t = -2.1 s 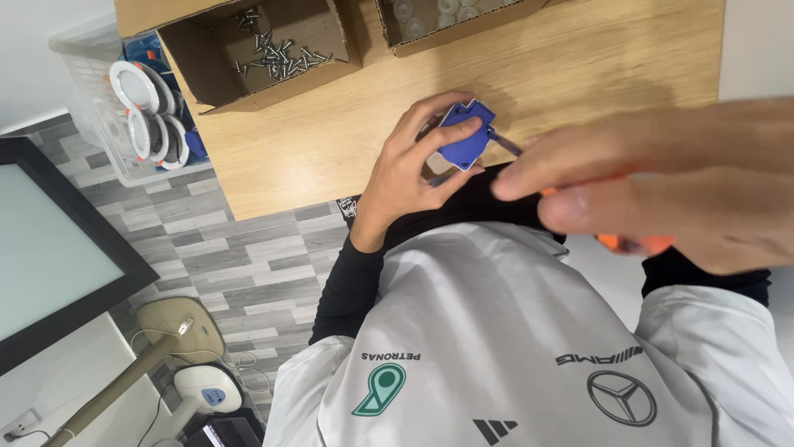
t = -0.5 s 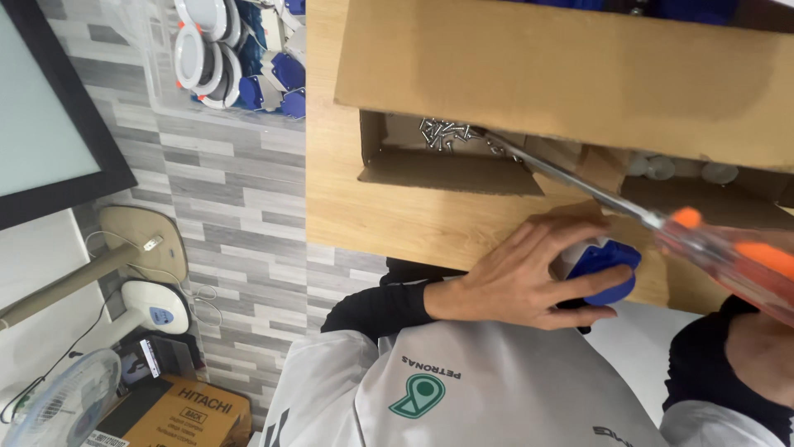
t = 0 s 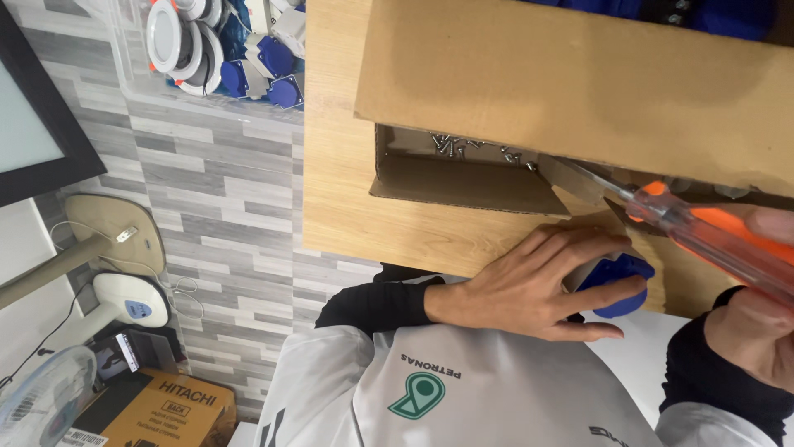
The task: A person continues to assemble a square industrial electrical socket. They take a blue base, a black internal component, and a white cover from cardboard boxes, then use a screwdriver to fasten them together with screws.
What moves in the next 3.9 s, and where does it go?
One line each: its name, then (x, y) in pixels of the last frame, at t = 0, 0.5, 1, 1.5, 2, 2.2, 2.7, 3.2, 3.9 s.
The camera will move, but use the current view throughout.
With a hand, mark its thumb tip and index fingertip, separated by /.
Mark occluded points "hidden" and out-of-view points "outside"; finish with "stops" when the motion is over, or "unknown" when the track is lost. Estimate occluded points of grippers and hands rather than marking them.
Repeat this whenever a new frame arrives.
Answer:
orange-handled screwdriver: hidden (772, 236) outside outside (787, 367) outside outside outside outside
blue and white square socket: (613, 284) (625, 289) (625, 289) (625, 289) (625, 289) (625, 289) (610, 296) (603, 302) (600, 303)
small silver screw: hidden (527, 112) (589, 243) (595, 275) (581, 306) (592, 326) (633, 336) (685, 405) outside
left hand: (623, 334)/(641, 283) (606, 369)/(612, 311) (593, 335)/(606, 299) (626, 330)/(638, 328) (598, 343)/(602, 347) (601, 349)/(605, 356) (599, 340)/(650, 341) (600, 344)/(646, 339) (607, 351)/(641, 337)

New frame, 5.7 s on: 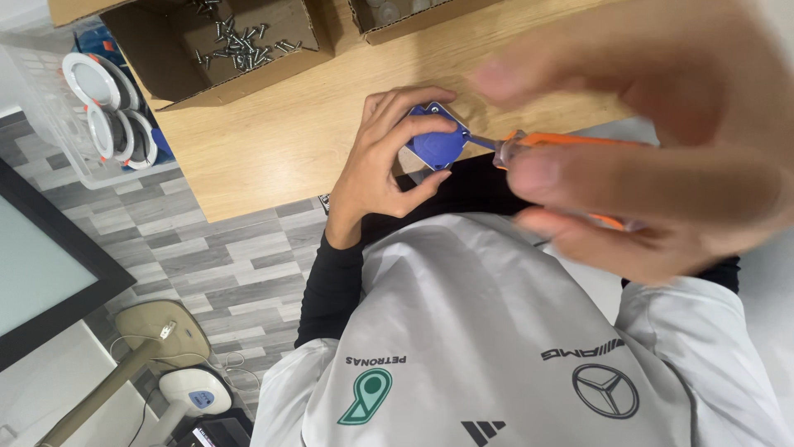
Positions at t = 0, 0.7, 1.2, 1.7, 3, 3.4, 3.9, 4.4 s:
orange-handled screwdriver: (515, 151) hidden hidden (521, 160) (540, 177) (512, 134) (578, 107) (467, 20)
small silver screw: (465, 135) hidden hidden (484, 133) (483, 128) (468, 126) (463, 118) (436, 102)
left hand: (452, 168)/(453, 128) (456, 168)/(459, 127) (457, 165)/(460, 126) (455, 165)/(457, 127) (449, 165)/(459, 125) (460, 167)/(452, 123) (471, 168)/(448, 123) (441, 153)/(432, 115)

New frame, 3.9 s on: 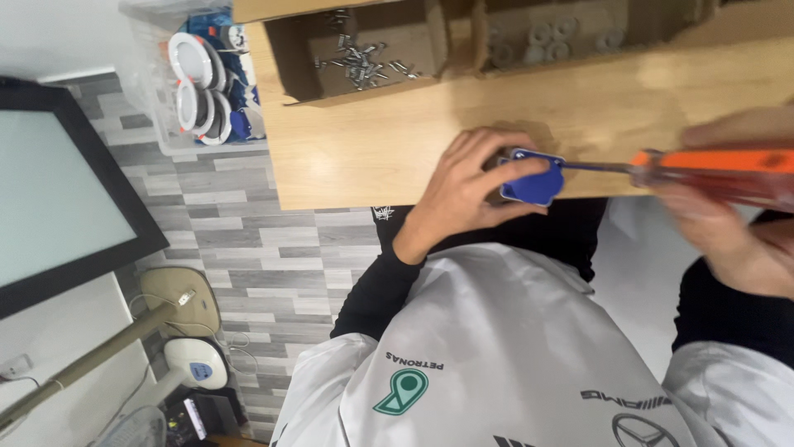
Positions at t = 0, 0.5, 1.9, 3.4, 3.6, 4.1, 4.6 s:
orange-handled screwdriver: (658, 169) (597, 78) (715, 98) (747, 185) (733, 179) (685, 180) (664, 176)
blue and white square socket: (532, 179) (522, 167) (505, 185) (518, 178) (521, 173) stops
small silver screw: (557, 161) (537, 143) (514, 159) (526, 150) (527, 143) stops
small silver screw: hidden (413, 73) (452, 80) (538, 172) (556, 171) (555, 173) (553, 167)
left hand: (548, 209)/(542, 164) (526, 190)/(529, 154) (440, 178)/(424, 148) (542, 222)/(538, 167) (545, 211)/(547, 157) (536, 205)/(548, 156) (527, 196)/(549, 154)
right hand: (681, 177)/(654, 169) (663, 91)/(657, 46) outside/(779, 119) outside outside (745, 204)/(728, 141) (646, 186)/(668, 143)

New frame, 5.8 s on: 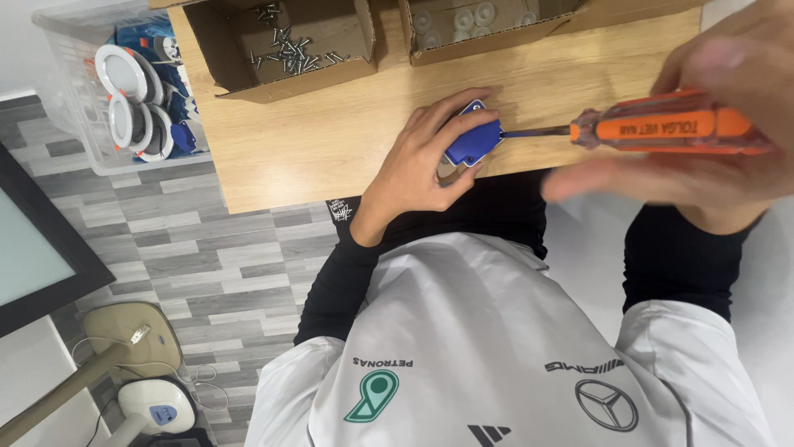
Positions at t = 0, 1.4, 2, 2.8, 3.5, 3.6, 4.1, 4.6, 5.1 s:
orange-handled screwdriver: (595, 129) (584, 130) (585, 141) (587, 151) (580, 139) (575, 137) (574, 133) (571, 109) (564, 40)
small silver screw: (501, 134) (503, 135) (507, 133) (514, 134) (514, 132) (515, 131) (515, 131) (508, 117) (464, 105)
right hand: (565, 146)/(702, 70) (576, 168)/(606, 106) (630, 161)/(598, 107) (635, 158)/(640, 121) (531, 170)/(617, 81) (619, 151)/(604, 100) (569, 179)/(600, 100) (556, 125)/(647, 103) (659, 54)/outside

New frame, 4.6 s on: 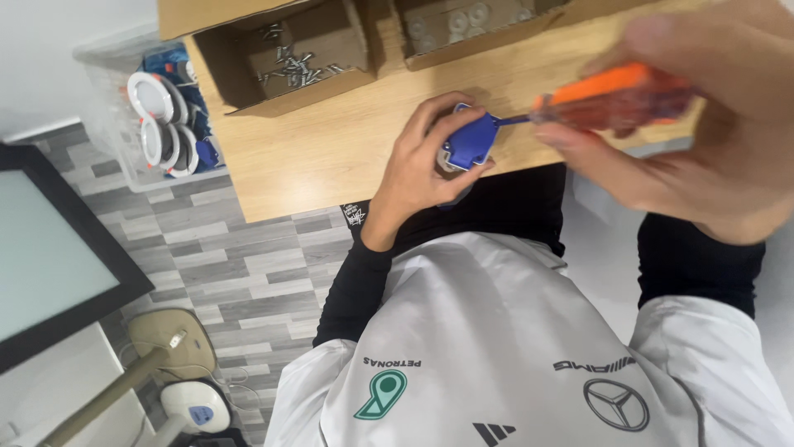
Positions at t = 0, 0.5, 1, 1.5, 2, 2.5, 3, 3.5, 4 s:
orange-handled screwdriver: (555, 110) (547, 43) (370, 22) (407, 20) (562, 72) (612, 138) (635, 169) (674, 146) (594, 134)
small silver screw: (496, 122) (461, 111) (460, 106) (456, 107) (446, 124) (446, 124) (446, 124) hidden hidden
small silver screw: hidden hidden hidden (283, 33) (355, 78) (388, 148) (425, 171) (488, 179) (477, 174)
left hand: (493, 164)/(480, 111) (485, 168)/(478, 109) (496, 162)/(472, 95) (497, 170)/(468, 96) (366, 148)/(348, 122) (395, 156)/(391, 136) (423, 172)/(428, 163) (486, 199)/(479, 149) (478, 172)/(484, 126)
right hand: (542, 127)/(630, 100) (636, 52)/outside (408, 26)/outside (455, 27)/outside (668, 108)/(648, 47) (730, 193)/(684, 123) (748, 227)/(715, 146) outside/(767, 62) (688, 136)/(643, 105)

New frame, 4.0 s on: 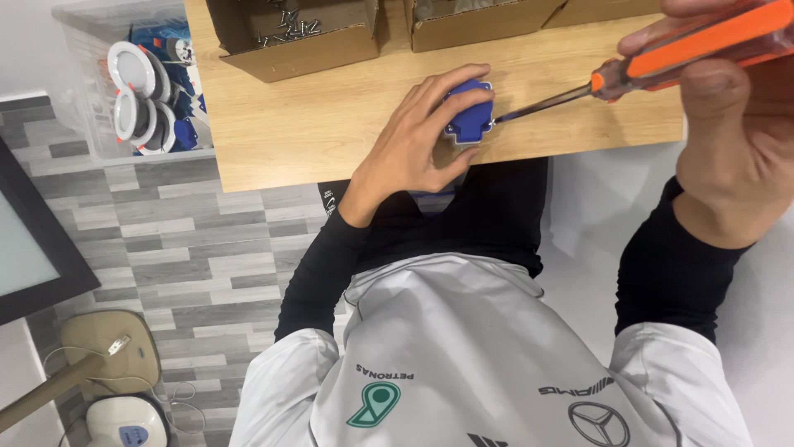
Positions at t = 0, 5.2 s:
left hand: (478, 148)/(490, 96) (496, 150)/(498, 90)

